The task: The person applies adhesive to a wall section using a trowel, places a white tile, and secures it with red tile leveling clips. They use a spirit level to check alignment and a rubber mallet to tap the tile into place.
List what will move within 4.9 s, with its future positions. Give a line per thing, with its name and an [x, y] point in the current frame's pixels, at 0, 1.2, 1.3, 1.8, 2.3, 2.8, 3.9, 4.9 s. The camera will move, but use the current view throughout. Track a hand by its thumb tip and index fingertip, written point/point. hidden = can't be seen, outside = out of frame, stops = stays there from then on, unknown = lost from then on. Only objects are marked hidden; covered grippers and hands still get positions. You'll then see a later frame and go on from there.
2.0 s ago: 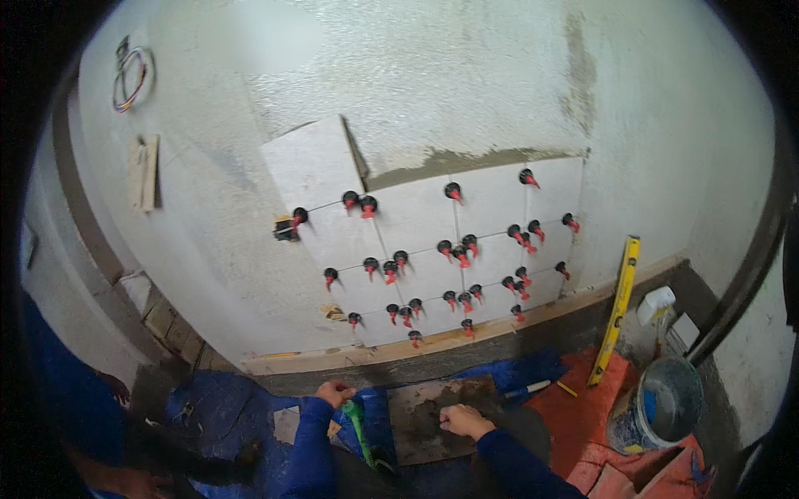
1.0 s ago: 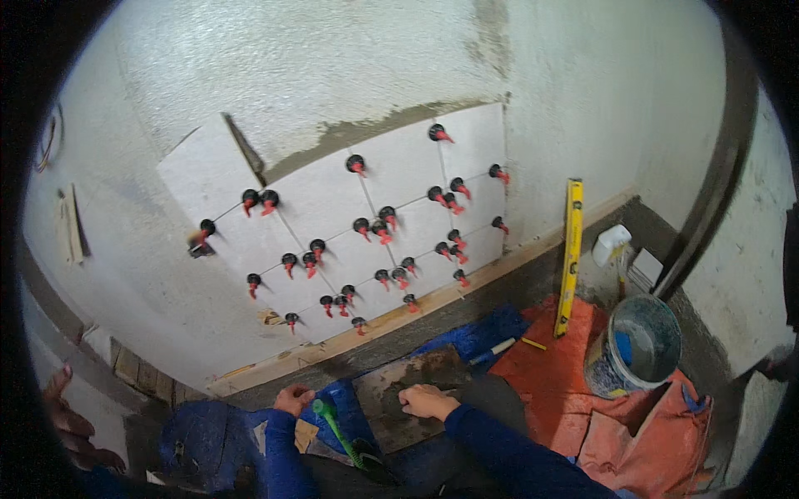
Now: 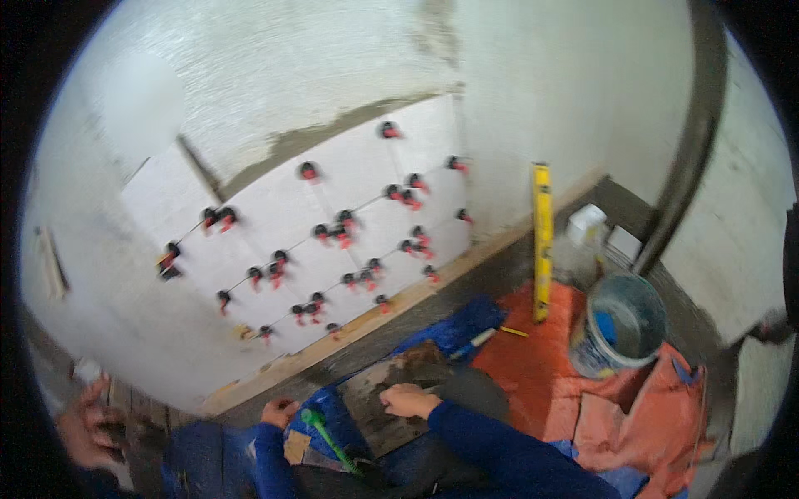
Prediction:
left hand: [298, 405]/[290, 402] [315, 395]/[307, 393] [316, 395]/[308, 393] [316, 399]/[308, 396] [298, 402]/[293, 402] [317, 396]/[312, 394] [310, 431]/[302, 425] [296, 427]/[294, 427]
right hand: [390, 410]/[389, 404] [396, 402]/[395, 395] [396, 402]/[395, 396] [398, 407]/[398, 398] [386, 411]/[384, 403] [753, 398]/[752, 401] [404, 400]/[400, 388] [404, 412]/[399, 399]

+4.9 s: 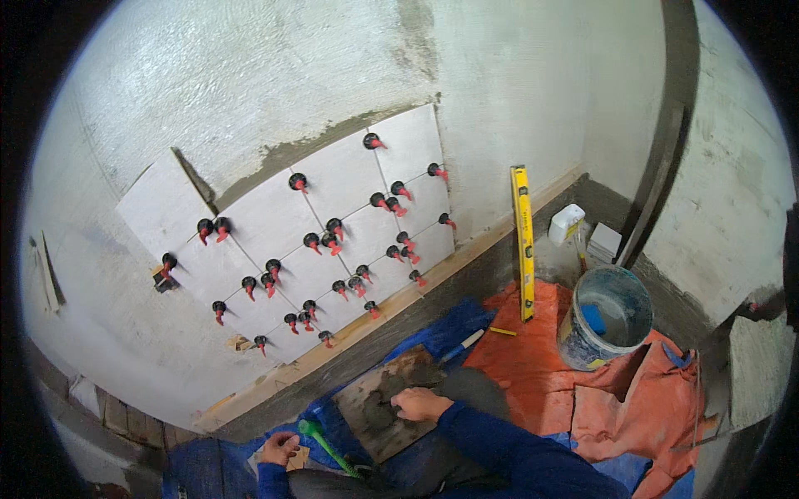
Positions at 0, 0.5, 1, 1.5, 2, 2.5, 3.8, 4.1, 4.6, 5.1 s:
left hand: [295, 437]/[293, 437] [308, 437]/[305, 435] [317, 425]/[311, 425] [332, 450]/[326, 438] [346, 401]/[340, 389] [367, 380]/[361, 369] [319, 428]/[313, 420] [331, 448]/[300, 443] [308, 466]/[295, 467] [309, 460]/[296, 462]
right hand: [401, 415]/[395, 403] [405, 413]/[400, 400] [405, 404]/[401, 395] [419, 390]/[411, 374] unknown

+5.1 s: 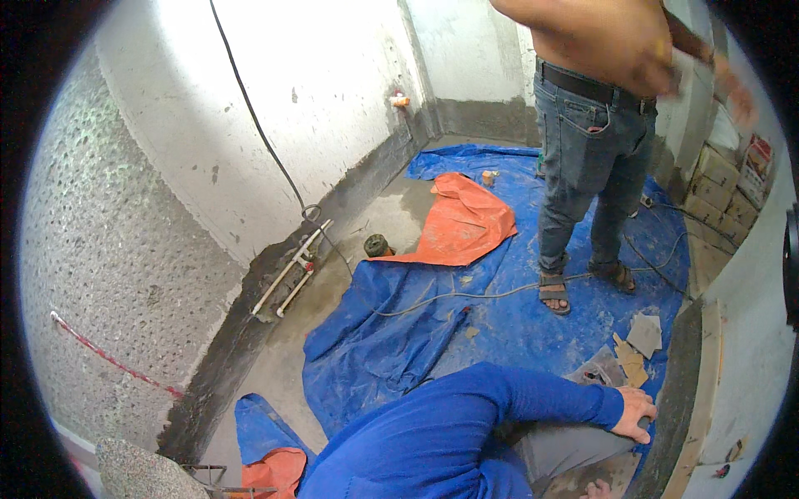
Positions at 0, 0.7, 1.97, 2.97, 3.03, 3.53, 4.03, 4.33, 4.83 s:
left hand: [642, 443]/[648, 419] [636, 439]/[645, 415] [560, 361]/[554, 345] [547, 383]/[542, 380] [563, 397]/[557, 393] [571, 432]/[566, 426] [571, 423]/[566, 418] [562, 416]/[558, 411] [566, 408]/[562, 403]

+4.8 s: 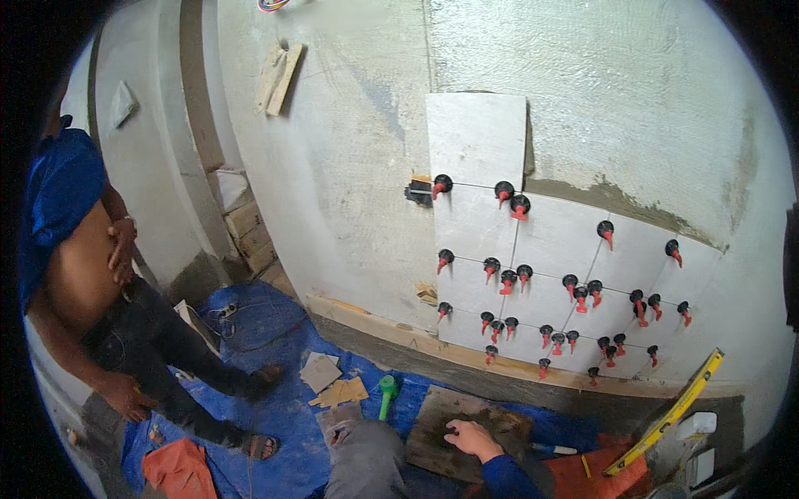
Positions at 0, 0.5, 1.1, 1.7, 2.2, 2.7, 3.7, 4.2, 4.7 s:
trowel with white and blue handle: [546, 448] [546, 448] [546, 448] [546, 448] [545, 443] [492, 449] [452, 462] [445, 447] [443, 454]
trowel with yellow handle: hidden hidden [495, 471] [495, 471] [495, 471] [495, 472] [495, 475] [484, 470] [512, 456]
left hand: [364, 462]/[360, 465] [360, 461]/[357, 463] [267, 382]/[269, 385] [331, 386]/[331, 390] [474, 495]/[470, 495] [477, 471]/[474, 473] [437, 470]/[429, 477] [422, 461]/[421, 446] [418, 469]/[419, 453]
right hand: [446, 438]/[449, 426] [458, 438]/[462, 428] [578, 434]/[580, 444] [539, 452]/[540, 444] [538, 459]/[542, 445] [481, 477]/[487, 460] [491, 490]/[494, 474] [489, 492]/[491, 475] [511, 476]/[508, 473]

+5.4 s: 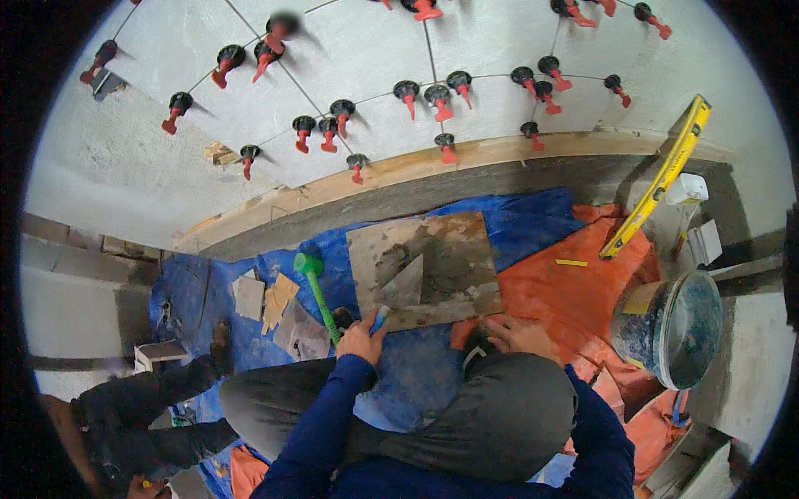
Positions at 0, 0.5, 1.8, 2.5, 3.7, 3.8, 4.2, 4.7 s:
trowel with white and blue handle: [382, 313] [350, 310] [352, 296] [376, 301] hidden hidden hidden hidden
trowel with yellow handle: [481, 322] [480, 283] hidden hidden hidden hidden hidden hidden
left hand: [381, 333]/[370, 311] [353, 330]/[347, 306] [351, 305]/[360, 294] [387, 306]/[380, 294] [231, 234]/[238, 234] [220, 243]/[226, 245] [212, 263]/[219, 268] [224, 240]/[233, 239]
right hand: [493, 337]/[490, 320] [509, 283]/[510, 277] [708, 121]/[709, 93] [374, 337]/[368, 313] unknown

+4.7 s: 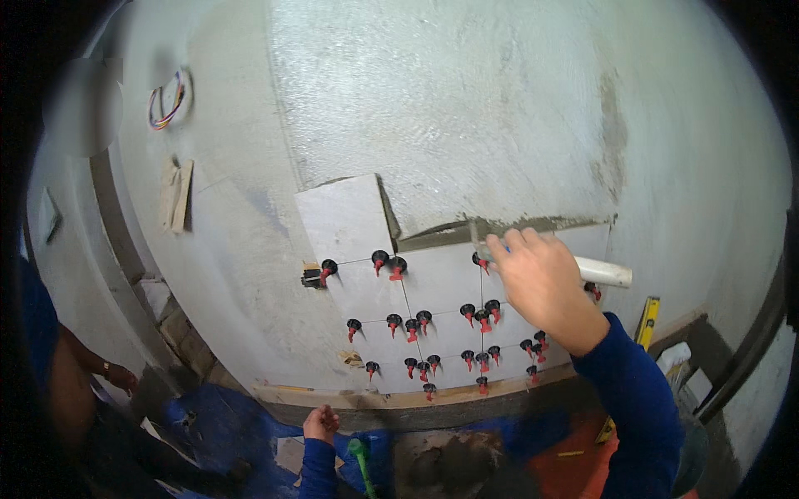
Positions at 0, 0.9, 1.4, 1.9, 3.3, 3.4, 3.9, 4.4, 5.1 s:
trowel with white and blue handle: [494, 249] [463, 237] [479, 227] [487, 234] [461, 140] [463, 135] [501, 213] [517, 231] [480, 155]
left hand: [319, 406]/[325, 408] [343, 407]/[349, 408] [342, 406]/[348, 408] [331, 413]/[337, 414] [339, 409]/[344, 410] [340, 410]/[344, 410] [369, 430]/[372, 432] [401, 475]/[397, 478] [240, 257]/[239, 254]
right hand: [503, 264]/[500, 243] [469, 245]/[477, 243] [490, 243]/[486, 227] [489, 249]/[495, 230] [446, 149]/[465, 136] [450, 142]/[468, 133] [504, 206]/[504, 190] [533, 236]/[526, 208] [479, 165]/[488, 154]

